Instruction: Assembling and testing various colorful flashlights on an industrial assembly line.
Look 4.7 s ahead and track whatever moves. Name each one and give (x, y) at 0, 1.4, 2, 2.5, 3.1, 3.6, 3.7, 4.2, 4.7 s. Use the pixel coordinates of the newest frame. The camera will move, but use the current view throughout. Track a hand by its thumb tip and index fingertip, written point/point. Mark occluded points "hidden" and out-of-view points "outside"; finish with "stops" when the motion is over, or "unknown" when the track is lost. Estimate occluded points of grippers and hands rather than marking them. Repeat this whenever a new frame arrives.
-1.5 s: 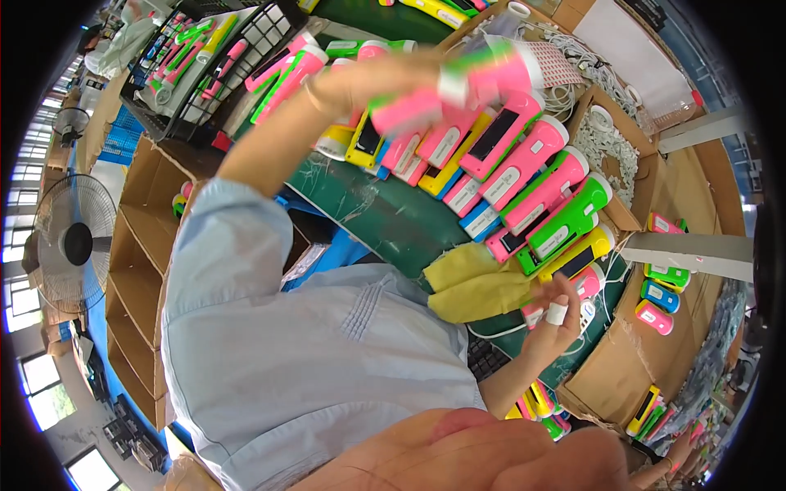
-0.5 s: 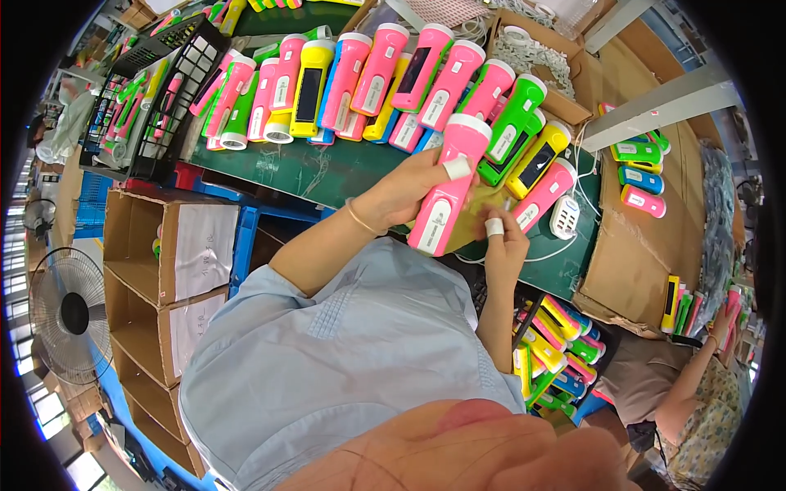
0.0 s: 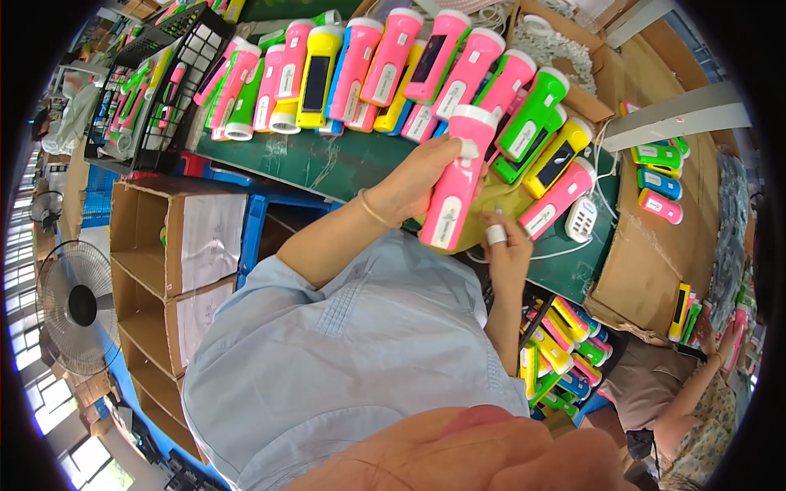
pink and green flashlight: (458, 178) (464, 145) (481, 140) (459, 151) (475, 152) (480, 148) (480, 145) (443, 141) (474, 140)
white charging cable: (550, 255) (484, 257) (546, 242) (492, 258) (492, 258) (486, 258) (490, 258) stops
left hand: (471, 151)/(483, 151) (465, 83)/(491, 102) (443, 99)/(504, 113) (466, 104)/(500, 122) (497, 164)/(484, 100) (507, 165)/(483, 114) (496, 170)/(478, 96) (461, 88)/(465, 74) (450, 76)/(468, 78)
right hand: (492, 222)/(482, 214) (470, 241)/(474, 217) (459, 185)/(493, 169) (520, 205)/(505, 209) (524, 179)/(509, 184) (501, 162)/(507, 170) (506, 161)/(509, 168) (553, 188)/(549, 152) (470, 156)/(465, 143)

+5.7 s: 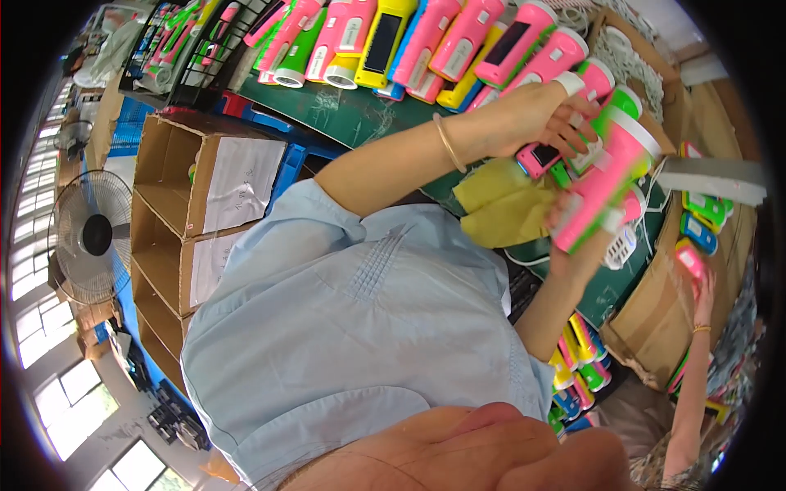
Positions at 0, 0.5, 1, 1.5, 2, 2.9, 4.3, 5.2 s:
pink and green flashlight: (604, 184) (673, 319) stops
yellow and green flashlight: hidden outside outside (544, 185) (514, 177) (503, 219) (517, 189) (545, 129)
white charging cable: (526, 261) (526, 261) (526, 261) (526, 261) (526, 261) (526, 261) (581, 279) (526, 267)
left hand: (578, 86)/(594, 121) outside outside (455, 119)/(508, 143) (547, 164)/(553, 174) (547, 228)/(543, 205) (550, 161)/(553, 175) (567, 83)/(584, 95)
right hand: (623, 204)/(583, 179) (642, 253)/(649, 240) (599, 209)/(592, 194) (614, 199)/(617, 166) (574, 168)/(588, 158) (551, 149)/(533, 152) (541, 217)/(537, 210) (570, 158)/(574, 144)

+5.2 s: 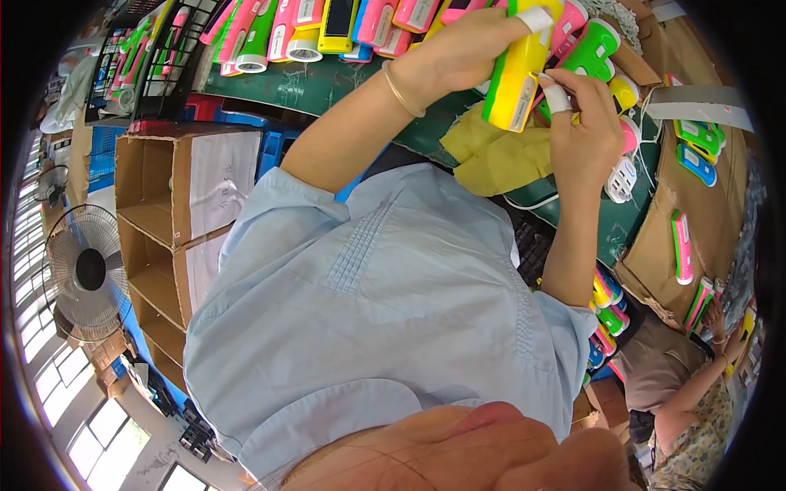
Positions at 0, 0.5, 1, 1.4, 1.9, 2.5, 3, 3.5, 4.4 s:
yellow and green flashlight: (521, 64) (498, 70) (503, 44) (512, 70) (520, 97) (522, 84) (517, 84) (518, 81) (702, 210)
white charging cable: (531, 206) (573, 169) (538, 209) (532, 208) (533, 206) (529, 208) (534, 205) stops
left hand: (534, 15)/(554, 25) outside/(538, 18) outside (544, 50)/(542, 43) (550, 136)/(545, 70) (540, 121)/(514, 52) (536, 46)/(535, 31) outside/(538, 14) outside
right hand: (553, 89)/(554, 74) (482, 195)/(469, 176) (561, 94)/(547, 83) (561, 130)/(547, 144) (556, 114)/(554, 124) (544, 96)/(548, 111) (531, 111)/(512, 88) (516, 98)/(498, 89) (705, 218)/(710, 234)

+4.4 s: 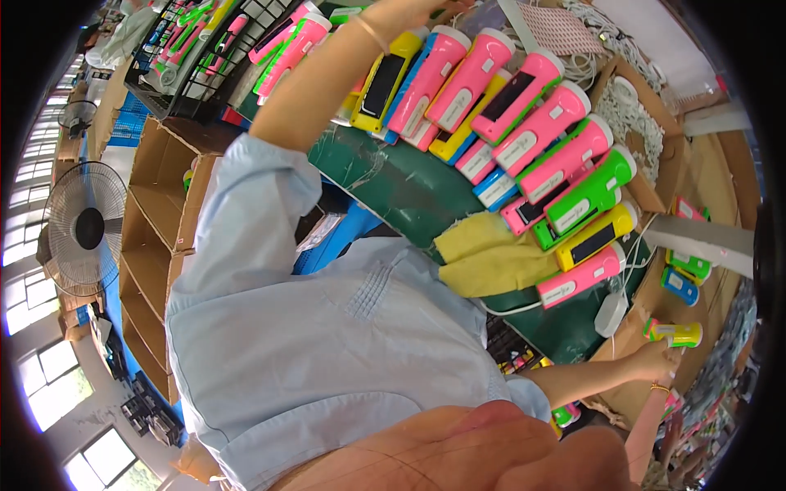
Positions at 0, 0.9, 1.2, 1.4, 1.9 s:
yellow and green flashlight: (673, 333) (666, 288) stops
pink and green flashlight: hidden outside (579, 193) (543, 200) (486, 240)
left hand: outside outside (508, 145)/(570, 143) (478, 181)/(521, 140) (518, 228)/(527, 228)
right hand: (672, 342)/(675, 355) (623, 253)/(611, 233) (594, 214)/(623, 197) (552, 236)/(617, 225) (551, 237)/(564, 220)

